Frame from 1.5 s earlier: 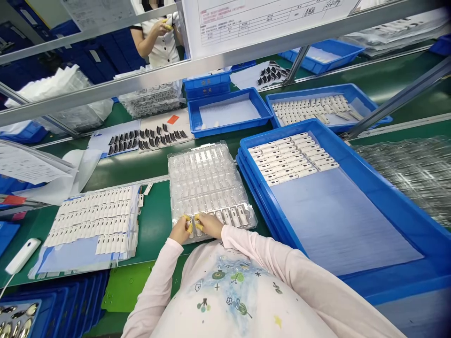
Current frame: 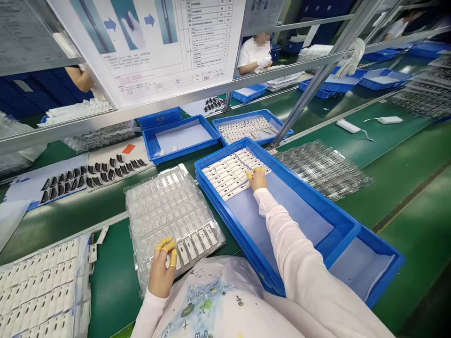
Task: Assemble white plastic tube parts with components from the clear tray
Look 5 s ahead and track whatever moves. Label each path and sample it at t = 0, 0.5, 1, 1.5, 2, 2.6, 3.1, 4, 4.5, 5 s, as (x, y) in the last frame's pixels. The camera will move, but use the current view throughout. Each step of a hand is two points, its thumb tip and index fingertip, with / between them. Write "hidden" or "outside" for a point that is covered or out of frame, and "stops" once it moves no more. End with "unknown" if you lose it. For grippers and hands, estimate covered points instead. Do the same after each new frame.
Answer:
white plastic half-tube shell: (251, 176) (193, 212) (183, 251) (183, 260) (185, 298) (184, 293) (185, 284) (179, 280) (173, 267) (176, 266)
white plastic half-tube shell: hidden (207, 228) (193, 257) (186, 261) (193, 297) (192, 291) (189, 286) (191, 279) (190, 263) (191, 260)
left hand: (172, 251)/(175, 246) (189, 234)/(186, 215) (187, 266)/(189, 231) (190, 282)/(187, 248) (186, 297)/(186, 274) (187, 290)/(185, 267) (185, 283)/(186, 263) (184, 284)/(177, 261) (170, 273)/(181, 245) (171, 269)/(181, 241)
right hand: (248, 172)/(252, 171) (192, 216)/(202, 218) (180, 245)/(191, 229) (174, 283)/(179, 245) (182, 311)/(164, 283) (178, 308)/(167, 280) (190, 274)/(207, 279) (187, 293)/(179, 267) (191, 243)/(190, 249) (191, 240)/(190, 248)

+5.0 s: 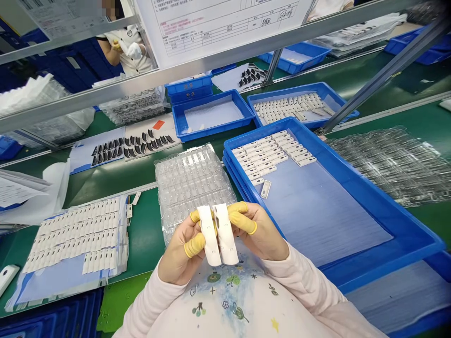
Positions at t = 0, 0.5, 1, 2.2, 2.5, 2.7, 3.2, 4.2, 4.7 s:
white plastic half-tube shell: (209, 236) (213, 239) (218, 240) (194, 221) hidden (153, 233) (160, 236) (176, 238) (176, 238)
white plastic half-tube shell: (226, 234) (234, 236) (233, 232) (218, 214) (219, 197) (223, 193) (224, 195) stops
left hand: (205, 237)/(214, 215) (205, 232)/(208, 222) (210, 237)/(206, 218) (187, 211)/(186, 200) (163, 219)/(159, 216) (169, 227)/(167, 227) (172, 230)/(170, 227) (175, 231)/(174, 225) (185, 230)/(185, 223)
right hand: (229, 215)/(223, 223) (234, 221)/(231, 223) (234, 217)/(229, 219) (217, 195)/(213, 200) (218, 194)/(221, 193) (222, 194)/(223, 187) (225, 195)/(221, 189) (263, 190)/(269, 185) (276, 175)/(279, 173)

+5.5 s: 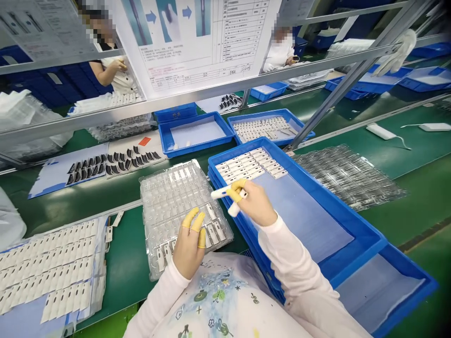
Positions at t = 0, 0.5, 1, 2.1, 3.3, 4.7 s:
white plastic half-tube shell: (236, 206) (213, 235) (210, 249) (214, 277) (207, 245) (212, 250)
white plastic half-tube shell: (221, 192) (197, 229) (199, 243) (202, 279) (188, 249) (195, 253)
left hand: (200, 230)/(204, 215) (199, 240)/(198, 213) (202, 263)/(210, 230) (204, 276)/(206, 254) (192, 258)/(199, 231) (187, 252)/(194, 231)
right hand: (230, 190)/(232, 191) (200, 230)/(204, 212) (206, 251)/(209, 228) (203, 286)/(190, 257) (209, 233)/(210, 237) (216, 231)/(212, 237)

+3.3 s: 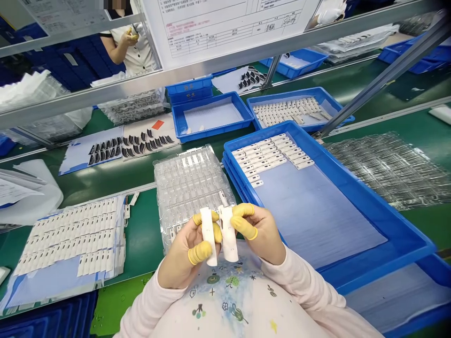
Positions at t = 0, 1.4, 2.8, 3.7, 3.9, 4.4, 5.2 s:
white plastic half-tube shell: (228, 234) (234, 241) (228, 219) (228, 194) (218, 196) (219, 200) (220, 200)
white plastic half-tube shell: (209, 237) (216, 242) (211, 223) (195, 211) (204, 205) (210, 202) (213, 202)
left hand: (212, 246)/(217, 218) (206, 239)/(212, 218) (205, 214)/(204, 192) (196, 202)/(192, 199) (204, 197)/(203, 195) (213, 198)/(209, 193) (202, 214)/(198, 212)
right hand: (230, 221)/(230, 225) (238, 220)/(231, 225) (220, 200)/(212, 203) (222, 193)/(226, 191) (214, 195)/(215, 191) (215, 200)/(214, 195) (297, 158)/(304, 155)

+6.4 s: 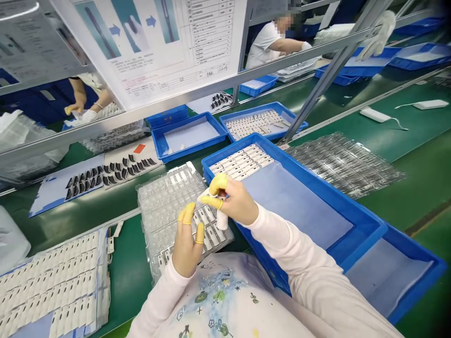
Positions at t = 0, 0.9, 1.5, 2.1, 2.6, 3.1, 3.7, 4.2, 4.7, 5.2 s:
white plastic half-tube shell: (223, 216) (152, 274) (168, 251) (191, 274) (197, 288) (193, 273) (176, 253) (177, 254) (178, 257) (171, 252)
white plastic half-tube shell: (206, 195) (175, 261) (175, 252) (176, 277) (183, 290) (174, 279) (165, 257) (162, 259) (164, 266) (160, 259)
left hand: (200, 225)/(194, 206) (200, 272)/(208, 230) (204, 267)/(200, 231) (197, 274)/(198, 251) (200, 277)/(202, 259) (196, 275)/(194, 257) (187, 268)/(195, 231) (182, 258)/(191, 241) (185, 258)/(183, 252) (182, 249)/(186, 240)
right hand: (203, 196)/(214, 196) (197, 229)/(200, 222) (194, 244)/(191, 218) (196, 287)/(181, 262) (201, 288)/(188, 275) (198, 280)/(197, 264) (202, 230)/(201, 241) (202, 234)/(201, 239) (204, 241)/(203, 239) (201, 231)/(195, 234)

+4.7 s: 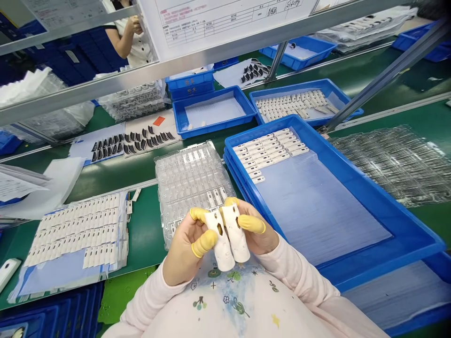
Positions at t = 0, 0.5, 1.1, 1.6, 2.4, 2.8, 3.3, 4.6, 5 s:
white plastic half-tube shell: (236, 233) (232, 227) (223, 207) (224, 188) (205, 200) stops
white plastic half-tube shell: (220, 239) (217, 233) (207, 209) (205, 194) (196, 203) stops
white plastic half-tube shell: (259, 179) (259, 179) (259, 179) (259, 179) (259, 179) (259, 179) (259, 176) (215, 227) (224, 232)
left hand: (215, 233)/(208, 226) (212, 223)/(211, 216) (202, 210)/(211, 193) (203, 192)/(200, 189) (199, 198)/(196, 193) (196, 200)/(193, 197) (198, 211)/(195, 209) (222, 234)/(229, 205) (229, 242)/(230, 210)
right hand: (237, 220)/(230, 217) (234, 209)/(222, 212) (223, 191)/(219, 198) (223, 182)/(223, 184) (201, 200)/(201, 195) (221, 184)/(221, 177) (255, 169)/(258, 170) (224, 191)/(232, 193) (225, 201)/(231, 200)

